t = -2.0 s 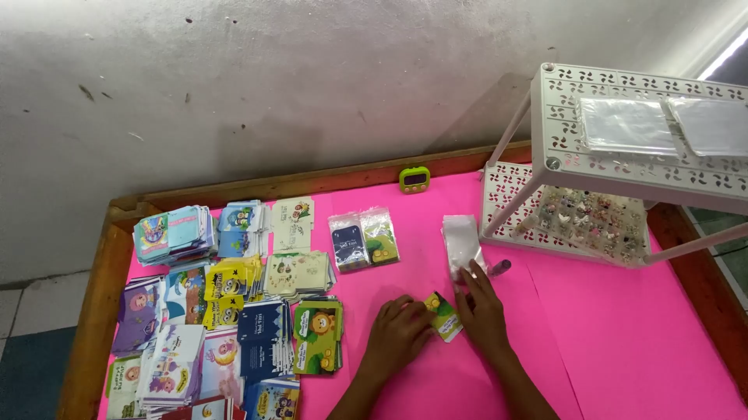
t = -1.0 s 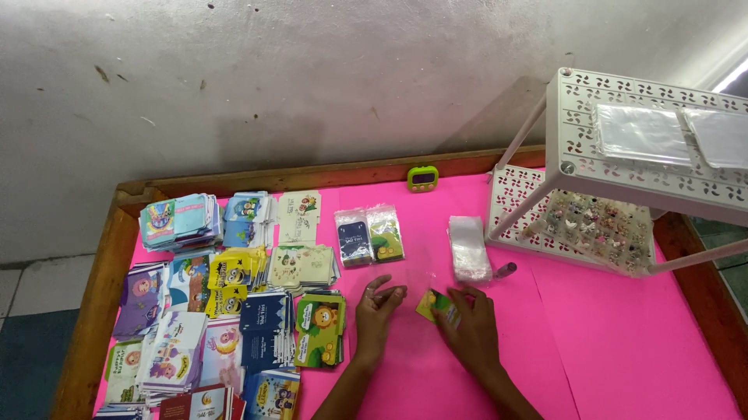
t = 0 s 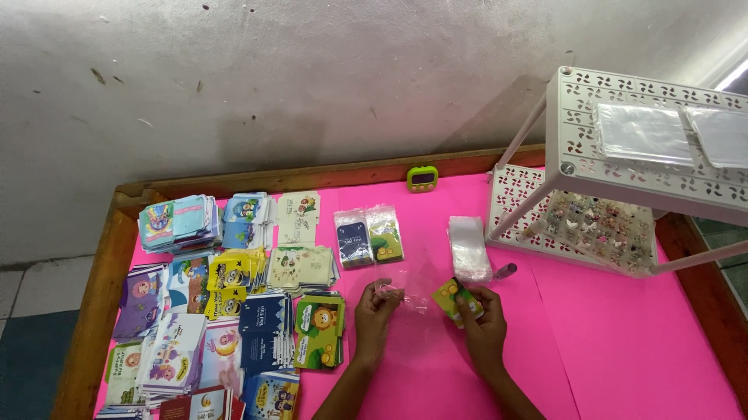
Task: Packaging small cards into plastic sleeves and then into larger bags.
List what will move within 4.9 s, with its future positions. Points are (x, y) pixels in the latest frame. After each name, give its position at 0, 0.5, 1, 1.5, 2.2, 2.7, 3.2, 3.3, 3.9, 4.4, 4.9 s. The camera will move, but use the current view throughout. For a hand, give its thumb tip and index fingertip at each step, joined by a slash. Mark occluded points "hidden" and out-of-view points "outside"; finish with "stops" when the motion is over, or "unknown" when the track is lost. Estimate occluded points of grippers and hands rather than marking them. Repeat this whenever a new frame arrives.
folded green lion card: (457, 301) (455, 303) (452, 304) (441, 311) (430, 297) stops
clear plastic sleeve: (408, 295) (412, 294) (420, 291) (424, 303) (426, 296) (425, 299) (429, 297) stops
left hand: (400, 293)/(392, 282) (402, 294)/(394, 282) (407, 294)/(398, 282) (410, 297)/(403, 285) (412, 300)/(397, 278) (427, 313)/(413, 286) (414, 304)/(411, 300) (415, 305)/(414, 297) (417, 306)/(414, 303) (417, 306)/(416, 299) (416, 306)/(417, 295)
right hand: (461, 301)/(469, 290) (458, 304)/(468, 293) (457, 304)/(466, 293) (444, 311)/(456, 295) (445, 307)/(456, 290) (441, 310)/(450, 285) (443, 311)/(453, 292) (443, 310)/(451, 292) (442, 309)/(442, 306) stops

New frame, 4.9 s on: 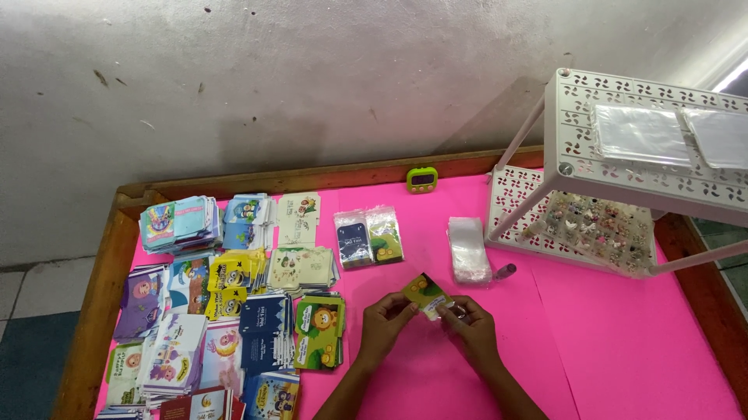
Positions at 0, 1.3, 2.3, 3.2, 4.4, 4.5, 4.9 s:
folded green lion card: (427, 296) (427, 295) (418, 295) (443, 304) (439, 297) (440, 297) (415, 285)
clear plastic sleeve: (431, 300) (432, 300) (419, 288) (443, 297) (439, 289) (440, 290) (415, 279)
left hand: (416, 307)/(416, 296) (414, 306)/(415, 297) (426, 316)/(420, 301) (429, 318)/(425, 310) (428, 314)/(422, 300) (426, 313)/(425, 305) (406, 301)/(404, 294)
right hand: (441, 311)/(441, 307) (439, 310)/(439, 307) (439, 313)/(436, 301) (433, 318)/(431, 309) (432, 316)/(431, 299) (433, 317)/(433, 299) (450, 305)/(447, 293)

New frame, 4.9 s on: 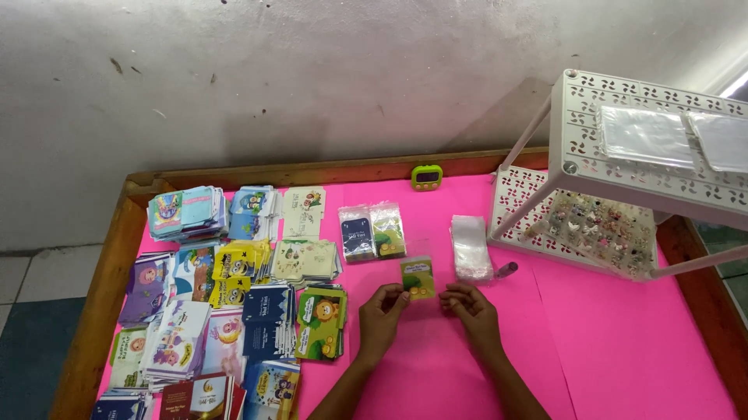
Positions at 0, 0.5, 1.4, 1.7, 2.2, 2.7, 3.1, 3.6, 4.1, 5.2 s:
folded green lion card: (417, 279) (428, 275) (391, 236) stops
clear plastic sleeve: (417, 273) (427, 269) (389, 231) stops
unfolded lion card with white back: (319, 323) (319, 323) (319, 323) (319, 323) (319, 323) (319, 323) (333, 324) (326, 341) (394, 350) (418, 316)
purple glue pen: (505, 271) (505, 271) (505, 271) (505, 271) (505, 271) (505, 271) (505, 271) (505, 271) (505, 271) (465, 341)
left hand: (407, 295)/(406, 288) (415, 298)/(405, 280) (403, 292)/(402, 291) (406, 294)/(404, 291) (408, 297)/(405, 293) (357, 299)/(322, 281) (347, 308)/(328, 303) (327, 306)/(325, 309) (393, 311)/(396, 308) (425, 328)/(432, 315)
right hand: (451, 300)/(448, 288) (444, 296)/(440, 296) (393, 255)/(402, 242) (388, 260)/(385, 244) (386, 261)/(382, 242) (423, 319)/(424, 299) (423, 318)/(425, 299) (423, 318)/(424, 301) (464, 307)/(472, 302) (457, 343)/(458, 327)

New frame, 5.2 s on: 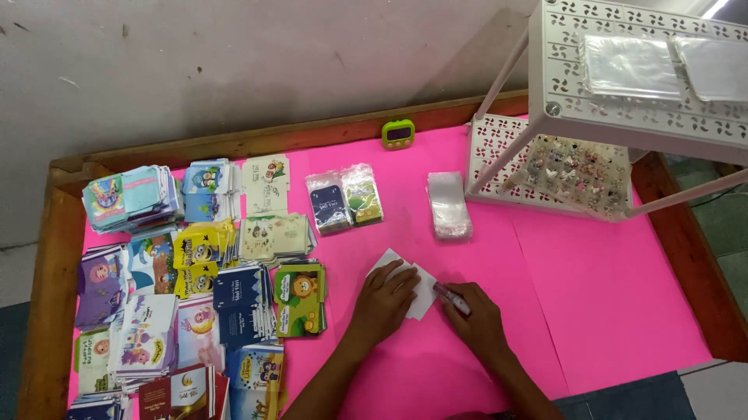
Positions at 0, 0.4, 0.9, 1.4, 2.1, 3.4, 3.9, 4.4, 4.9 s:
unfolded lion card with white back: (404, 283) (400, 279) (393, 283) (392, 284) (393, 288) (392, 297) (401, 293) stops
purple glue pen: (452, 299) (438, 322) (439, 289) (444, 289) (441, 313) (432, 279) (440, 318) (442, 309) (428, 275)
right hand: (445, 302)/(445, 287) (427, 320)/(430, 310) (428, 290)/(430, 279) (434, 291)/(436, 280) (430, 318)/(433, 307) (425, 283)/(426, 275) (428, 320)/(431, 311) (430, 312)/(434, 304) (419, 279)/(420, 269)

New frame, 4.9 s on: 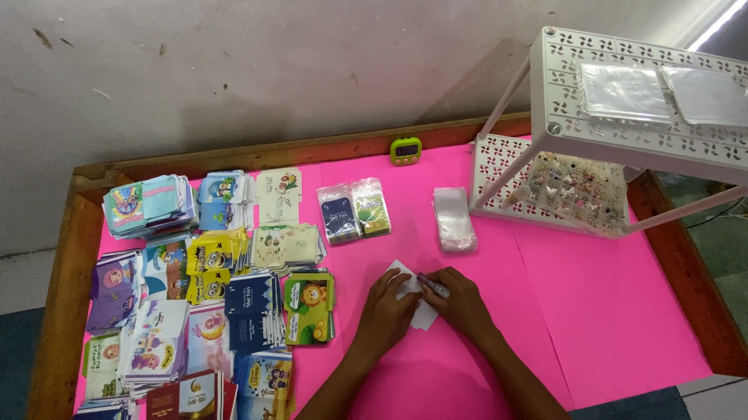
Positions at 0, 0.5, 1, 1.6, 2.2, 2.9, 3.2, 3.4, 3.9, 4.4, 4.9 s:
purple glue pen: (434, 286) (440, 335) (447, 323) (435, 289) (446, 326) (441, 295) (435, 289) (451, 303) (444, 334) (450, 319) (428, 282)
left hand: (415, 301)/(419, 294) (415, 301)/(421, 286) (415, 301)/(420, 291) (414, 301)/(416, 293) (417, 301)/(416, 271) (413, 300)/(416, 289) stops
right hand: (426, 290)/(427, 280) (430, 338)/(433, 327) (438, 323)/(440, 313) (429, 292)/(430, 283) (438, 326)/(439, 315) (435, 299)/(434, 289) (427, 292)/(428, 283) (442, 305)/(441, 295) (430, 337)/(434, 327) (438, 322)/(440, 311) (419, 284)/(422, 277)

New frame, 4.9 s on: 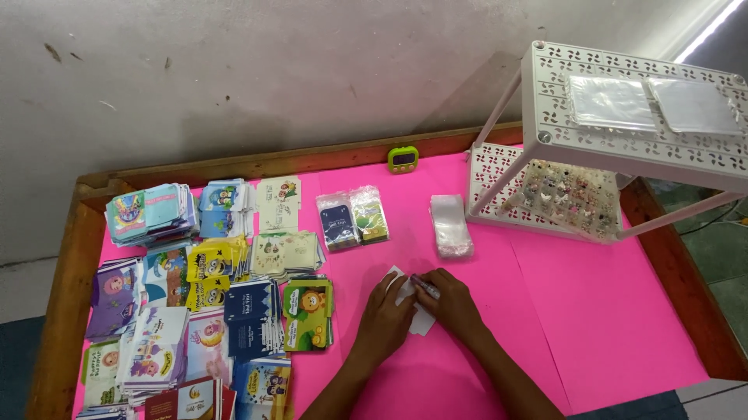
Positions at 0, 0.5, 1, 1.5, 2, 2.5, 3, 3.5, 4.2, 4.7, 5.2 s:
purple glue pen: (427, 287) (447, 327) (449, 320) (442, 303) (443, 304) (432, 348) (434, 295) (451, 310) (449, 321) (428, 286) (446, 331)
right hand: (417, 289)/(420, 283) (439, 326)/(442, 320) (442, 322)/(446, 314) (433, 306)/(437, 298) (432, 307)/(436, 300) (422, 352)/(422, 342) (424, 300)/(429, 292) (443, 313)/(447, 306) (437, 322)/(443, 318) (417, 290)/(419, 281) (438, 334)/(440, 325)

